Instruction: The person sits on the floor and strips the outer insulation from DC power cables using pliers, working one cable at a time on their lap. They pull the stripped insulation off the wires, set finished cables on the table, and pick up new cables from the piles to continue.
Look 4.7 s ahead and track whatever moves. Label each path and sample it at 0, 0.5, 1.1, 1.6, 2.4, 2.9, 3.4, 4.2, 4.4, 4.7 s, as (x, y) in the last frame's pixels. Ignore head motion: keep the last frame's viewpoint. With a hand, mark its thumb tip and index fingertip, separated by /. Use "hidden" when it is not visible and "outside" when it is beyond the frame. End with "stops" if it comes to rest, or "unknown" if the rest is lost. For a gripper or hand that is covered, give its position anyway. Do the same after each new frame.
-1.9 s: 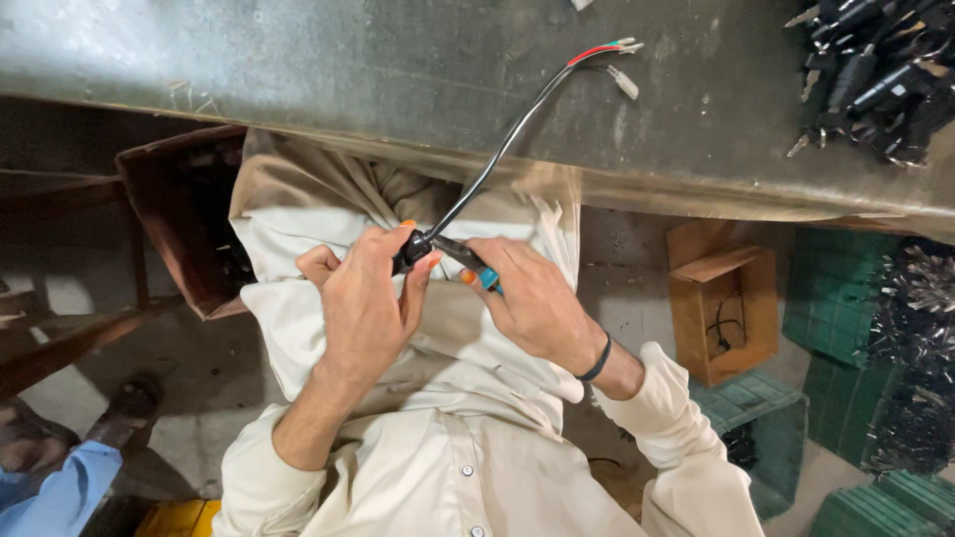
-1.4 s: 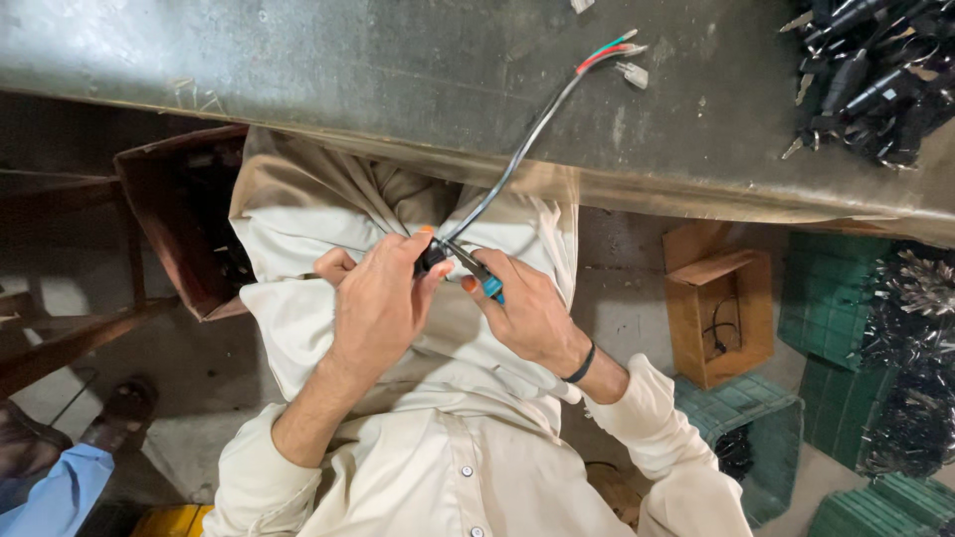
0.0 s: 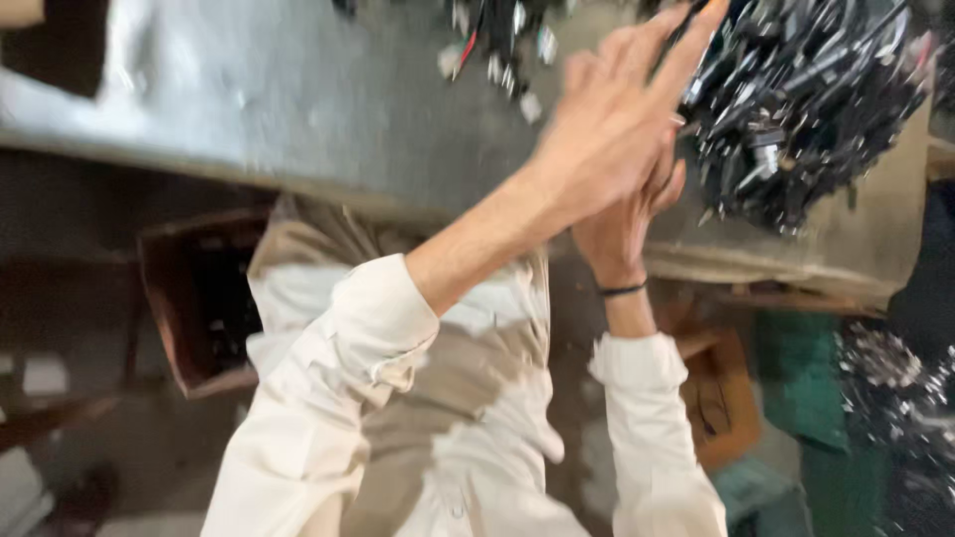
blue-handled pliers: (560, 193) (665, 58) stops
black cable with key switch: hidden hidden (443, 265) (395, 230) (534, 282) (561, 327) (562, 383) (562, 322) (522, 258) (502, 302)
right hand: (563, 179)/(611, 133) (580, 182)/(625, 158) (538, 326)/(514, 298) (471, 358)/(490, 357) (493, 293)/(481, 294) (494, 347)/(483, 332) (488, 372)/(477, 356) (476, 352)/(464, 331) (462, 324)/(456, 305) (466, 330)/(459, 307)

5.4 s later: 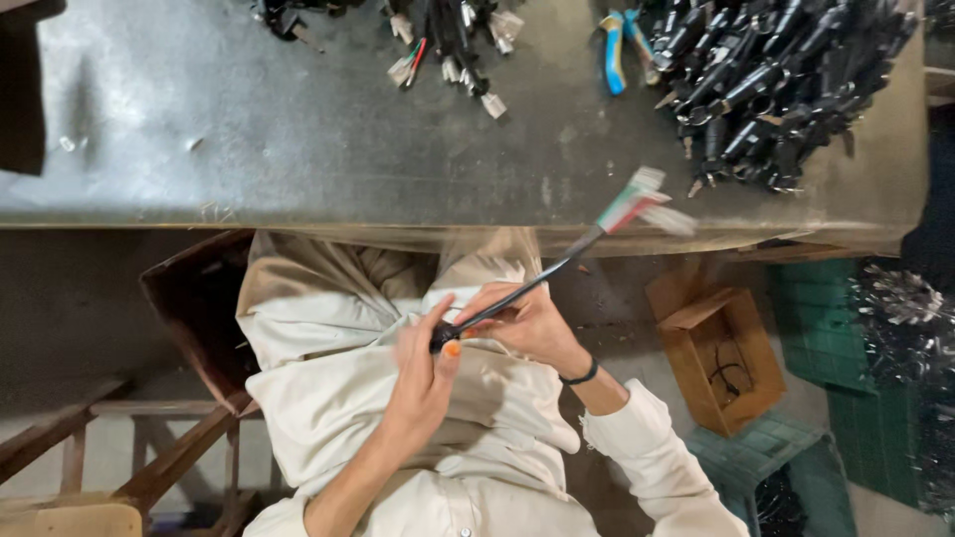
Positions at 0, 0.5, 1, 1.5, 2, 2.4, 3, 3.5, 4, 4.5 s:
blue-handled pliers: (622, 34) (622, 34) (595, 132) (454, 336) (463, 317) (452, 340) (461, 347) (482, 352) (461, 344) (611, 39)
black cable with key switch: (534, 282) (499, 229) (405, 166) (464, 229) (485, 267) (460, 246) (479, 269) (503, 315) (464, 249) hidden
left hand: (460, 352)/(447, 300) (424, 321)/(411, 278) (364, 286)/(328, 249) (405, 298)/(392, 267) (427, 339)/(415, 314) (414, 328)/(393, 304) (430, 349)/(412, 320) (446, 394)/(430, 363) (426, 337)/(404, 314) (599, 1)/outside
right hand: (473, 333)/(467, 324) (531, 214)/(526, 182) (592, 163)/(611, 156) (465, 369)/(456, 339) (457, 316)/(452, 289) (445, 351)/(444, 320) (451, 349)/(445, 321) (450, 335)/(470, 342) (462, 355)/(461, 329) (541, 162)/(584, 112)

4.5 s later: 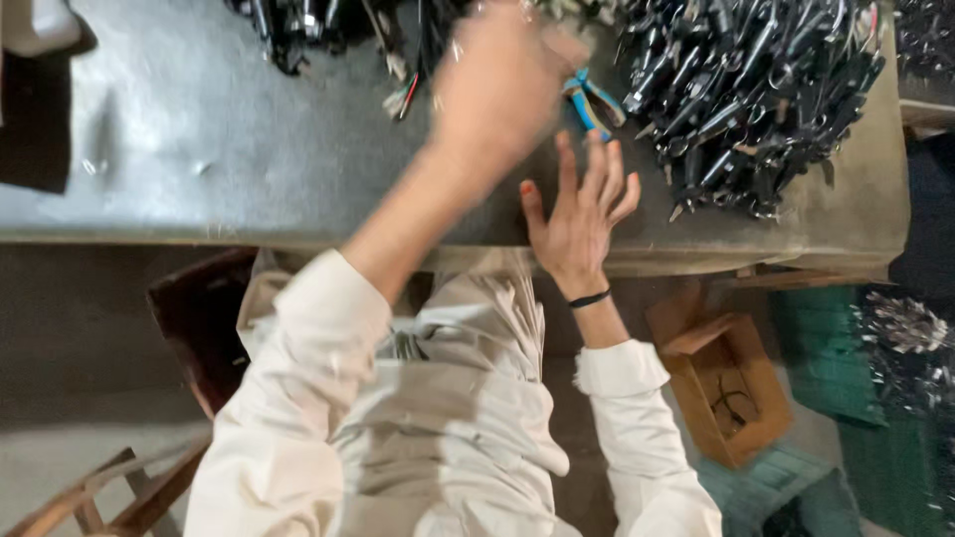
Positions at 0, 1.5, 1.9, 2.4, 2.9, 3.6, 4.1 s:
black cable with key switch: hidden hidden (382, 66) (362, 40) outside (334, 275) (395, 292)
left hand: (570, 44)/(543, 19) outside (365, 94)/(381, 101) (357, 99)/(365, 83) (275, 45)/(288, 36) (323, 295)/(335, 272) (338, 272)/(373, 241)
right hand: (526, 186)/(565, 141) (703, 95)/(720, 55) (525, 241)/(529, 227) (441, 338)/(439, 322) (434, 342)/(434, 325) (412, 390)/(418, 393) (490, 364)/(514, 373)

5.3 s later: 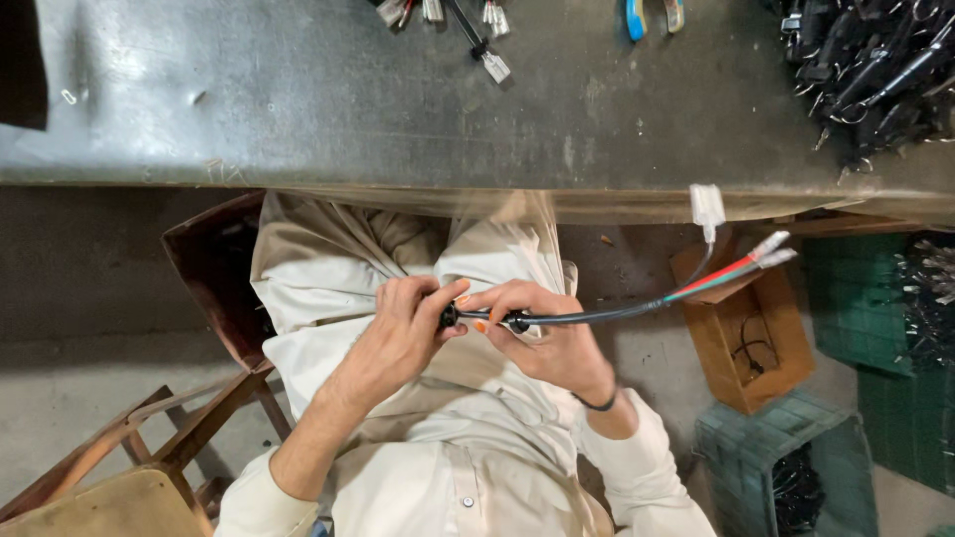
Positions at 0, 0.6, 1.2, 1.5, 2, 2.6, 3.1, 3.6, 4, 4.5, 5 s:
blue-handled pliers: (651, 15) (651, 15) (651, 15) (651, 15) (651, 15) (651, 15) (507, 281) (463, 271) (454, 285) (451, 293) (480, 294)
black cable with key switch: (582, 316) (538, 292) (554, 383) (535, 386) (566, 278) (523, 197) (418, 174) (485, 223) (449, 189) (456, 191) (525, 279)
left hand: (458, 330)/(458, 283) (432, 345)/(456, 332) (453, 362)/(444, 333) (458, 360)/(452, 333) (479, 314)/(501, 278) (442, 290)/(424, 244) (375, 260)/(354, 232) (413, 305)/(402, 277) (408, 285)/(381, 259) (407, 290)/(386, 263) (444, 349)/(427, 315)
right hand: (486, 329)/(498, 315) (526, 303)/(521, 288) (480, 369)/(471, 348) (482, 375)/(473, 354) (497, 319)/(493, 316) (544, 154)/(556, 150) (509, 285)/(491, 254) (458, 263)/(453, 246) (465, 302)/(443, 267) (449, 305)/(447, 277) (459, 294)/(462, 272)

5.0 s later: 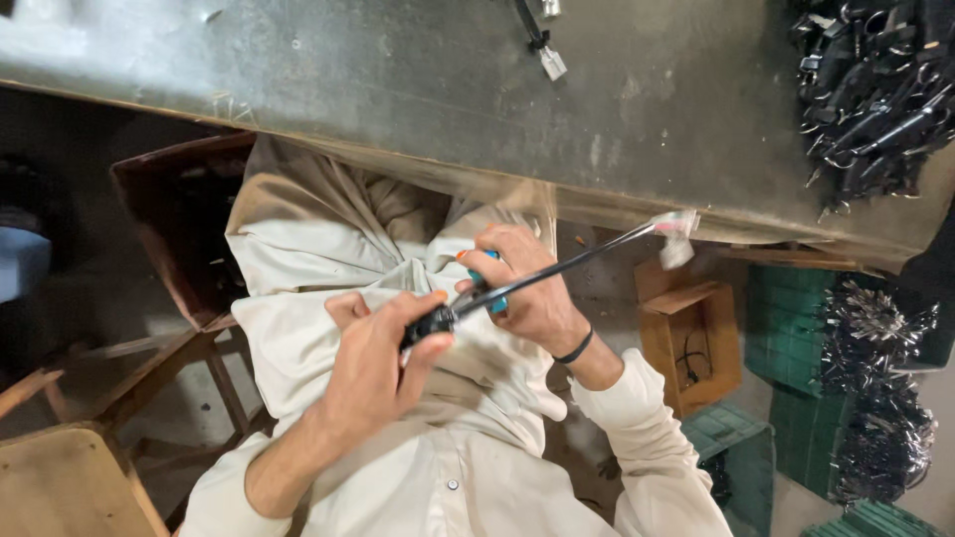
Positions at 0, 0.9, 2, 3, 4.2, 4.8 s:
blue-handled pliers: (486, 283) (593, 200) (650, 80) stops
black cable with key switch: (537, 276) (635, 106) hidden hidden hidden hidden
black cable with key switch: hidden hidden (520, 246) (431, 236) (554, 291) (537, 356)
left hand: (445, 335)/(433, 299) (583, 178)/(583, 116) (392, 295)/(422, 266) (367, 179)/(401, 152) (465, 306)/(462, 288) (455, 322)/(449, 297)
right hand: (461, 280)/(470, 259) (582, 203)/(585, 176) (588, 222)/(580, 206) (524, 329)/(553, 350) (475, 293)/(482, 282) (484, 334)/(480, 319)

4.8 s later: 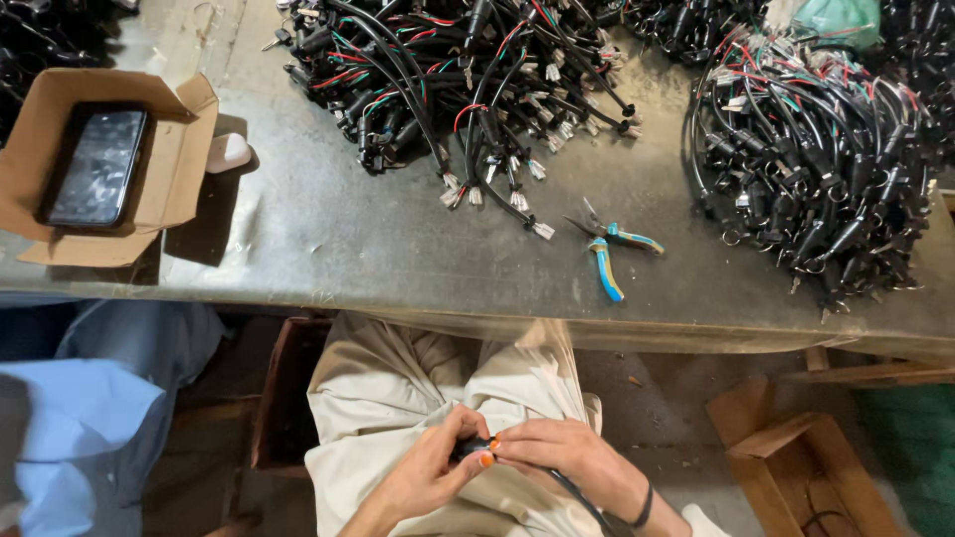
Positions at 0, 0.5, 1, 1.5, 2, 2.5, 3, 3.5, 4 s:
blue-handled pliers: (606, 240) (606, 240) (606, 240) (615, 252) (482, 417) (495, 403) (485, 417) (487, 429) (500, 412)
black cable with key switch: (567, 485) (558, 351) (543, 398) (501, 301) (488, 329) (506, 357) (482, 328) (489, 334) (520, 381)
left hand: (488, 456)/(481, 433) (483, 403)/(501, 376) (490, 432)/(493, 386) (462, 387)/(437, 358) (442, 406)/(433, 385) (455, 425)/(444, 400) (448, 413)/(428, 391) (451, 417)/(437, 393) (465, 456)/(450, 430)
right hand: (514, 465)/(506, 449) (503, 414)/(491, 405) (511, 425)/(508, 412) (608, 276)/(626, 271) (495, 448)/(486, 415) (493, 414)/(483, 386) (482, 429)/(475, 400) (479, 437)/(481, 413) (490, 413)/(487, 391)

